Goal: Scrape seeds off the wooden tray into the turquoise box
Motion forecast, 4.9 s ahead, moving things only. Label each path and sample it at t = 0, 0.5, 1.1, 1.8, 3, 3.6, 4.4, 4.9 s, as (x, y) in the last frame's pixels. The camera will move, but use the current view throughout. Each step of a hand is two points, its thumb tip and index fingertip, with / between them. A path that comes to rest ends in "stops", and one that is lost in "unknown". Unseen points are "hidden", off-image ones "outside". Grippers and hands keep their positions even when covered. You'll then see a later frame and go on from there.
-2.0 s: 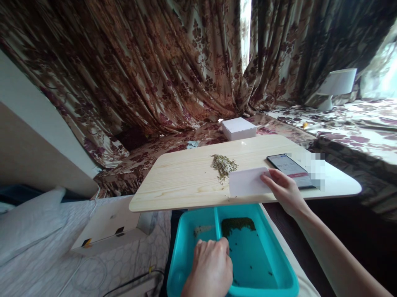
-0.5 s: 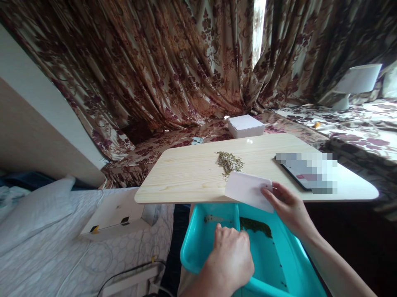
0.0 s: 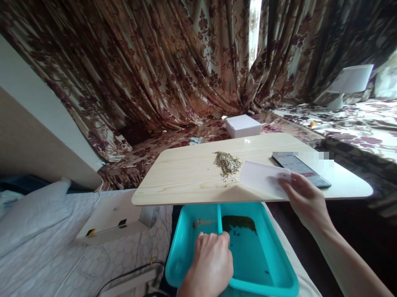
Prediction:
white plastic scraper card: (265, 179) (262, 175) (260, 175) (248, 175) (253, 176) (246, 176) (248, 182) (265, 174)
turquoise divided plastic box: (231, 250) (234, 250) (230, 250) (241, 252) (228, 247) (226, 245) (235, 249) (241, 251)
left hand: (221, 247)/(227, 251) (227, 247)/(224, 218) (223, 244)/(221, 214) (232, 246)/(233, 219) (221, 243)/(227, 235) (218, 240)/(224, 236) unknown
right hand: (277, 178)/(279, 174) (274, 174)/(275, 170) (273, 172)/(274, 169) (259, 171)/(260, 168) (264, 173)/(263, 171) (257, 173)/(256, 170) (261, 180)/(260, 177) (277, 172)/(277, 169)

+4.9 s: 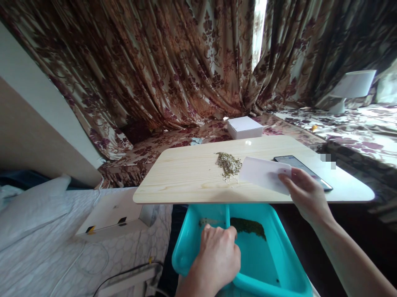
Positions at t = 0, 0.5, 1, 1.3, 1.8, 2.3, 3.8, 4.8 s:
white plastic scraper card: (265, 176) (268, 174) (258, 180) (256, 186) (260, 183) (252, 181) stops
turquoise divided plastic box: (239, 252) (250, 255) (254, 256) (259, 255) (260, 254) (259, 254) (259, 253) (262, 255)
left hand: (231, 241)/(235, 240) (242, 243)/(247, 242) (247, 246)/(248, 247) (252, 246)/(253, 246) (254, 245)/(253, 246) (253, 247)/(253, 247) (253, 247)/(252, 246) (256, 249)/(254, 249)
right hand: (278, 173)/(279, 171) (280, 172)/(281, 169) (270, 177)/(273, 175) (269, 183)/(271, 180) (274, 181)/(275, 177) (263, 177)/(265, 175) stops

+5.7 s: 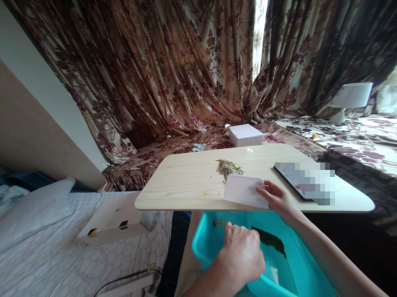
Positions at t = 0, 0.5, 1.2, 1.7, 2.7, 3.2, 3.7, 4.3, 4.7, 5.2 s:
white plastic scraper card: (245, 191) (245, 195) (250, 184) (240, 196) (243, 185) (241, 186) (234, 201) (249, 178) (245, 179) (243, 181)
turquoise divided plastic box: (261, 257) (259, 255) (244, 256) (256, 255) (257, 255) (257, 255) (256, 256) (234, 254) (233, 253) (228, 252)
left hand: (255, 248)/(253, 249) (252, 248)/(251, 249) (238, 248)/(241, 247) (252, 250)/(250, 250) (252, 251)/(251, 250) (252, 251)/(251, 249) (250, 249)/(250, 251) (225, 243)/(230, 244) (224, 243)/(230, 242) (221, 242)/(227, 242)
right hand: (256, 186)/(255, 185) (258, 187)/(257, 185) (260, 182)/(260, 181) (251, 194)/(249, 191) (253, 184)/(253, 181) (252, 185)/(251, 182) (246, 196)/(244, 193) (258, 178)/(258, 175) (254, 178)/(252, 175) (253, 179)/(251, 176)

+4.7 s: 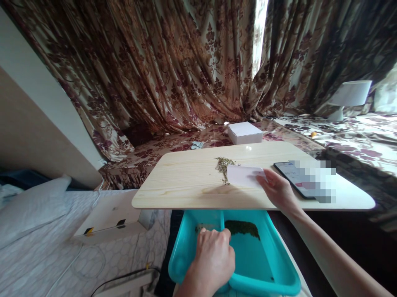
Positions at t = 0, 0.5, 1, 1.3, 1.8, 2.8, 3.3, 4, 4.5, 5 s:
white plastic scraper card: (246, 177) (244, 178) (252, 186) (246, 177) (242, 179) (238, 181) (237, 187) (238, 189) (263, 173) (256, 175)
turquoise divided plastic box: (233, 252) (229, 252) (221, 250) (219, 249) (219, 250) (216, 249) (213, 248) (210, 251) (246, 254) (245, 254)
left hand: (224, 242)/(230, 241) (221, 242)/(227, 241) (215, 240)/(221, 238) (213, 240)/(219, 236) (213, 240)/(219, 237) (211, 239)/(217, 235) (208, 238)/(214, 234) (206, 240)/(212, 237) (239, 240)/(242, 243) (238, 241)/(242, 244)
right hand: (255, 175)/(253, 172) (254, 176)/(252, 174) (264, 182)/(263, 181) (255, 174)/(255, 173) (252, 175)/(250, 174) (248, 177)/(245, 175) (249, 184)/(245, 180) (253, 186)/(249, 182) (273, 173)/(272, 170) (267, 174)/(263, 170)

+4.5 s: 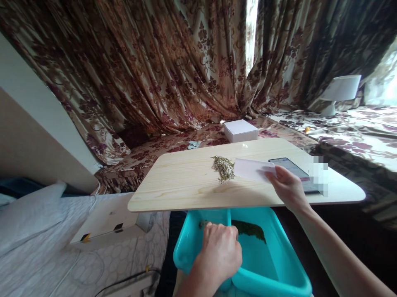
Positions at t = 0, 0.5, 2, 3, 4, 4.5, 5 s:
white plastic scraper card: (254, 171) (248, 173) (244, 174) (252, 177) (250, 179) (250, 180) (256, 181)
turquoise divided plastic box: (239, 252) (238, 252) (238, 253) (230, 245) stops
left hand: (232, 240)/(236, 242) (231, 241)/(236, 243) (230, 241)/(235, 242) (224, 242)/(232, 243) (222, 242)/(230, 243) stops
right hand: (264, 171)/(263, 168) (258, 172)/(254, 168) (255, 174)/(251, 169) (263, 177)/(263, 175) (262, 178)/(259, 174) (263, 178)/(259, 175) (267, 181)/(267, 179)

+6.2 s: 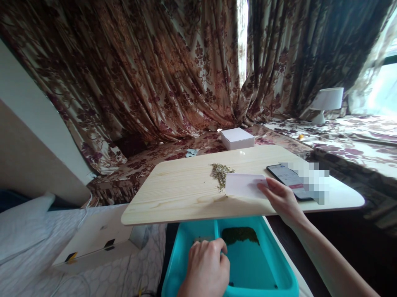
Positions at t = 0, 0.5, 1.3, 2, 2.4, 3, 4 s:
white plastic scraper card: (246, 186) (245, 185) (245, 192) (234, 185) (234, 194) (247, 192) (248, 182)
turquoise divided plastic box: (227, 261) (219, 260) (219, 260) (216, 260) (216, 260) (224, 261) (258, 262)
left hand: (219, 255)/(227, 253) (212, 251)/(220, 251) (211, 250)/(219, 249) (209, 250)/(217, 249) (208, 250)/(216, 250) (216, 251)/(224, 252) (253, 254)/(252, 257)
right hand: (256, 183)/(254, 181) (256, 184)/(254, 182) (257, 189)/(255, 187) (245, 182)/(242, 181) (247, 190)/(242, 189) (261, 190)/(259, 187) (258, 184)/(256, 180)

